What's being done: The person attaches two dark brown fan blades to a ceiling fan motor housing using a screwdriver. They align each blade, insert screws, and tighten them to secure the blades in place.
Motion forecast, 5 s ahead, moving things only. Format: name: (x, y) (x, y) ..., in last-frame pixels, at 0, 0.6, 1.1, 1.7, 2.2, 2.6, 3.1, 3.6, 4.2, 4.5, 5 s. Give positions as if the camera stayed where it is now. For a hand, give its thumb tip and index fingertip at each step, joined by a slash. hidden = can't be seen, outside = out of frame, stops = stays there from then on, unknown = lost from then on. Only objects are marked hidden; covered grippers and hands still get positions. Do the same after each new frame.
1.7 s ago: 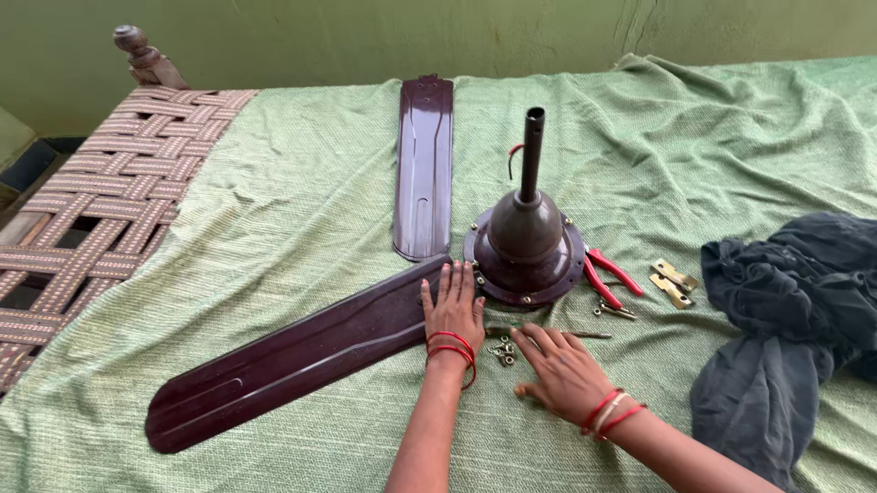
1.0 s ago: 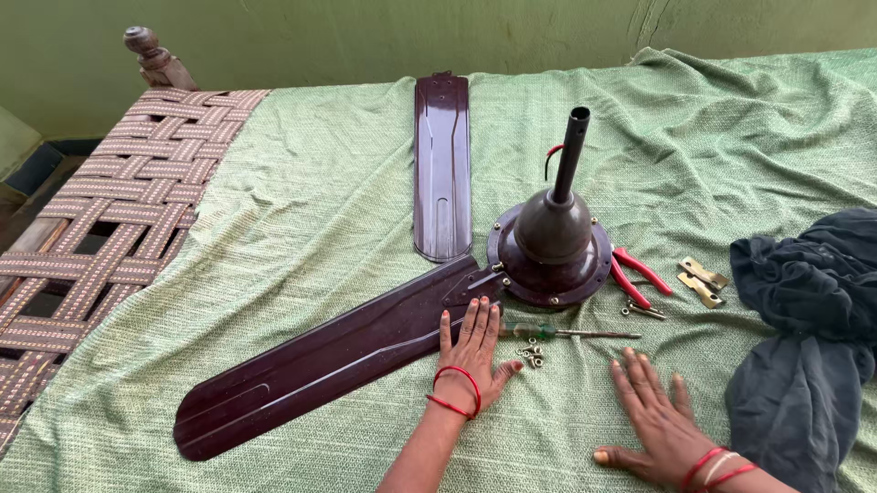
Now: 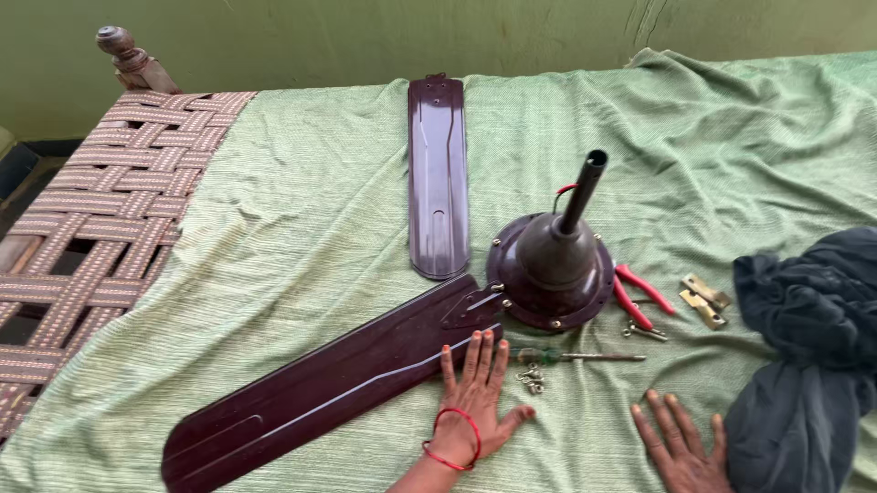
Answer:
green-handled screwdriver: (570, 356) (570, 356) (570, 356) (570, 356) (570, 356) (570, 356) (649, 408) (627, 388) (685, 301) (685, 297) (655, 258)
dark brown fan blade: (332, 388) (332, 388) (332, 388) (332, 388) (332, 388) (332, 388) (322, 436) (325, 438) (321, 437) (321, 440) (324, 424)
small metal screw: (496, 288) (496, 288) (496, 288) (496, 288) (496, 288) (496, 288) (537, 324) (538, 325) (536, 324) (535, 331) (530, 322)
left hand: (534, 410)/(499, 340) (532, 388)/(515, 330) (543, 386)/(525, 327) (544, 377)/(530, 313) (559, 394)/(537, 326) (570, 407)/(540, 337) (539, 331)/(531, 305) (532, 310)/(535, 298) (533, 312)/(532, 298) (525, 324)/(529, 305) (528, 312)/(521, 306)
right hand: (623, 482)/(630, 407) (633, 450)/(634, 399) (637, 468)/(656, 400) (679, 469)/(688, 388) (705, 487)/(699, 393) outside/(705, 417) (584, 408)/(575, 390) (594, 402)/(591, 373) (714, 322)/(713, 281) (712, 312)/(719, 278) (673, 276)/(685, 246)

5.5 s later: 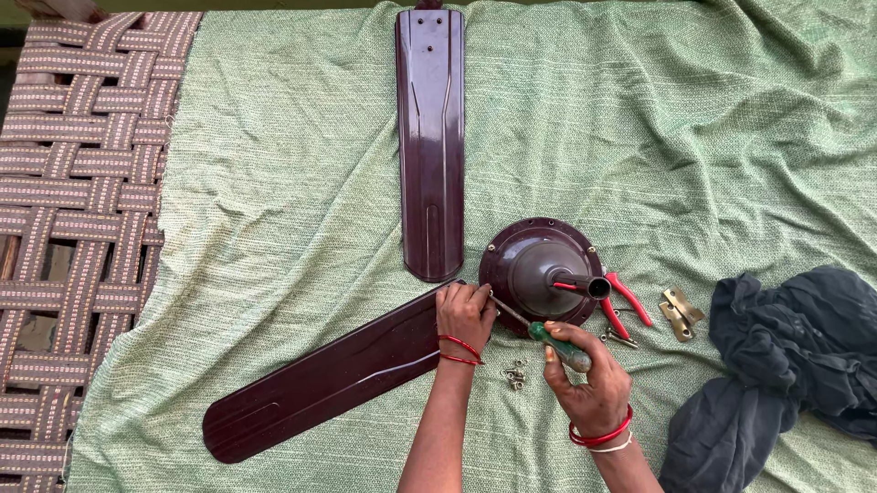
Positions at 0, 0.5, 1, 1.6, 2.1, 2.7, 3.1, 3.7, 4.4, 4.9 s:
green-handled screwdriver: (544, 336) (540, 329) (540, 327) (550, 328) (564, 342) (522, 353) (516, 346) (528, 361) (528, 352) (539, 352)
right hand: (547, 348)/(559, 331) (544, 342)/(553, 323) (544, 343)/(553, 324) (552, 345)/(562, 329) (545, 350)/(551, 338) (503, 359)/(500, 308) (500, 352)/(503, 300) (499, 357)/(504, 306) (501, 348)/(494, 296) (525, 359)/(539, 347)

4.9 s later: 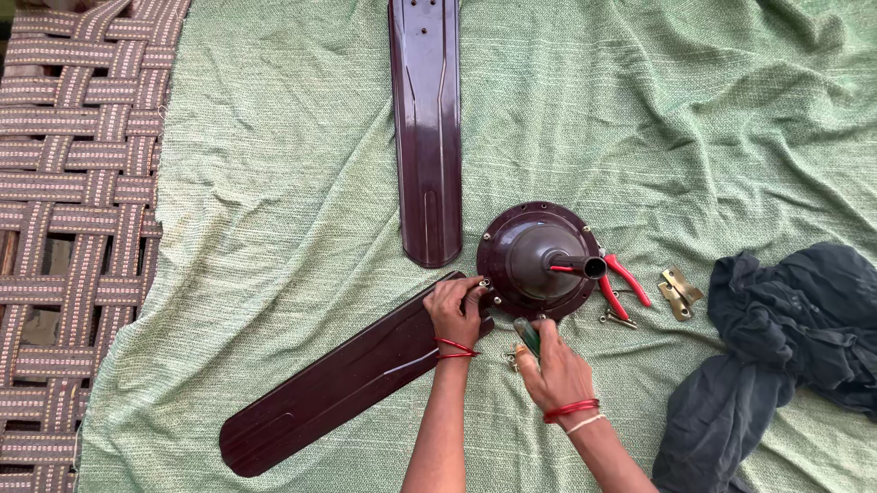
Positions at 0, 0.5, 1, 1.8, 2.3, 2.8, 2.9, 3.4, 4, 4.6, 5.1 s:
green-handled screwdriver: (534, 344) (567, 332) (541, 314) (527, 305) (524, 306) (520, 300) (516, 295) (513, 295) stops
right hand: (522, 347)/(536, 333) (544, 340)/(563, 319) (538, 325)/(564, 309) (521, 313)/(539, 294) (522, 314)/(539, 296) (510, 309)/(528, 285) (508, 305)/(523, 279) (493, 305)/(511, 283) (485, 309)/(506, 284) (505, 303)/(512, 282) (507, 298)/(508, 280)

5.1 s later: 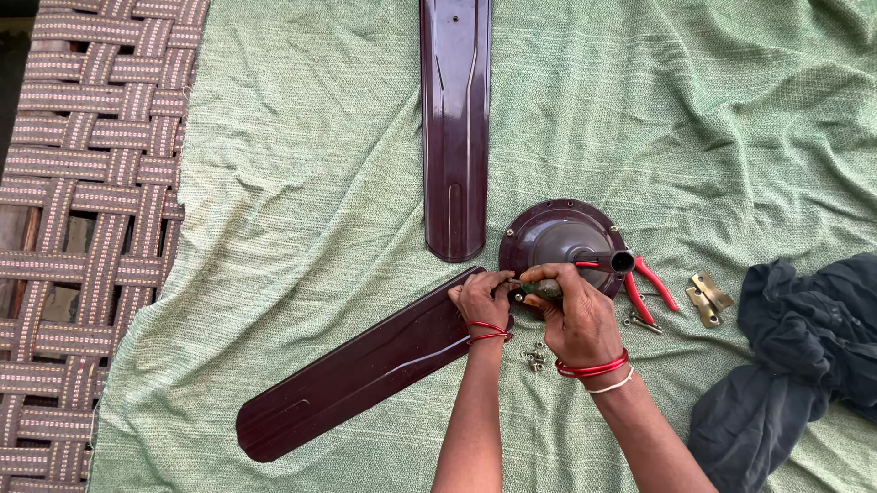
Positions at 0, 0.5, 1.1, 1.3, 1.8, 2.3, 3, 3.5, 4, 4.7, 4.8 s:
right hand: (534, 292)/(538, 273) (516, 299)/(543, 271) (554, 310)/(537, 286) (520, 316)/(535, 295) (542, 291)/(548, 269) (535, 290)/(550, 266) (537, 289)/(536, 264) (531, 291)/(540, 275) (536, 298)/(528, 279) (550, 297)/(538, 274) (555, 294)/(546, 271)

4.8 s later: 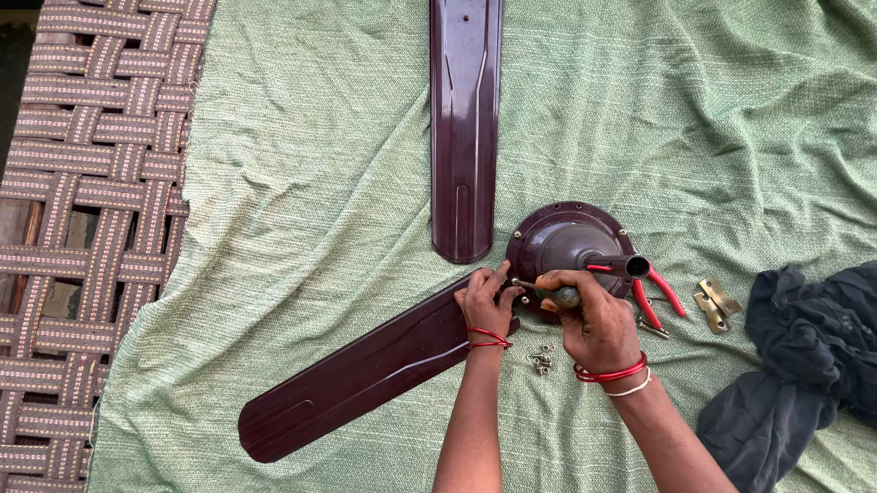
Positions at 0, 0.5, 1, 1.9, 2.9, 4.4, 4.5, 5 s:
dark brown fan blade: (373, 366) (372, 370) (373, 374) (380, 392) stops
left hand: (523, 287)/(507, 265) (519, 316)/(501, 283) (522, 315)/(501, 285) (522, 297)/(518, 277) (522, 290)/(517, 280) stops
right hand: (559, 300)/(552, 277) (559, 307)/(568, 289) (561, 307)/(566, 287) (546, 315)/(550, 299) (524, 307)/(546, 283) (515, 317)/(539, 290) (516, 318)/(538, 291) (523, 305)/(544, 280)

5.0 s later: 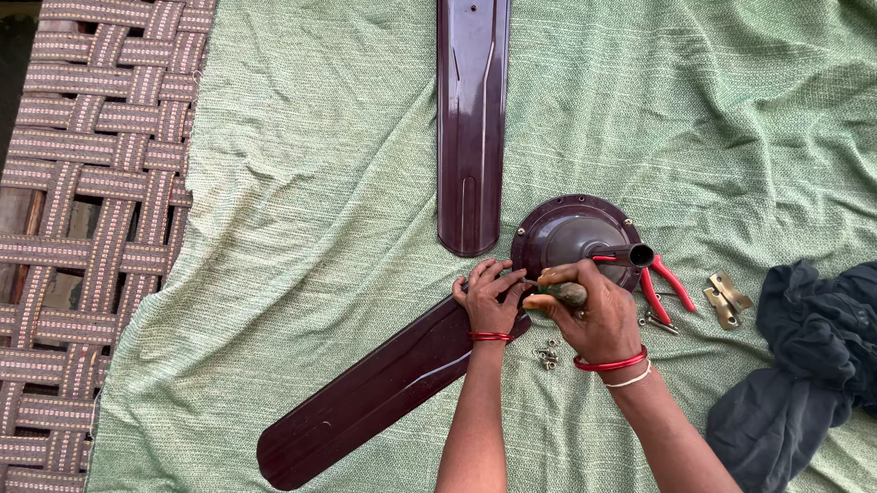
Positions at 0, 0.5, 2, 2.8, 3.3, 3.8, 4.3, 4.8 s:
right hand: (531, 301)/(553, 275) (532, 310)/(559, 272) (538, 310)/(556, 278) (542, 311)/(557, 270) (552, 304)/(558, 275) (549, 313)/(554, 278) (556, 311)/(554, 280) (547, 315)/(553, 280)

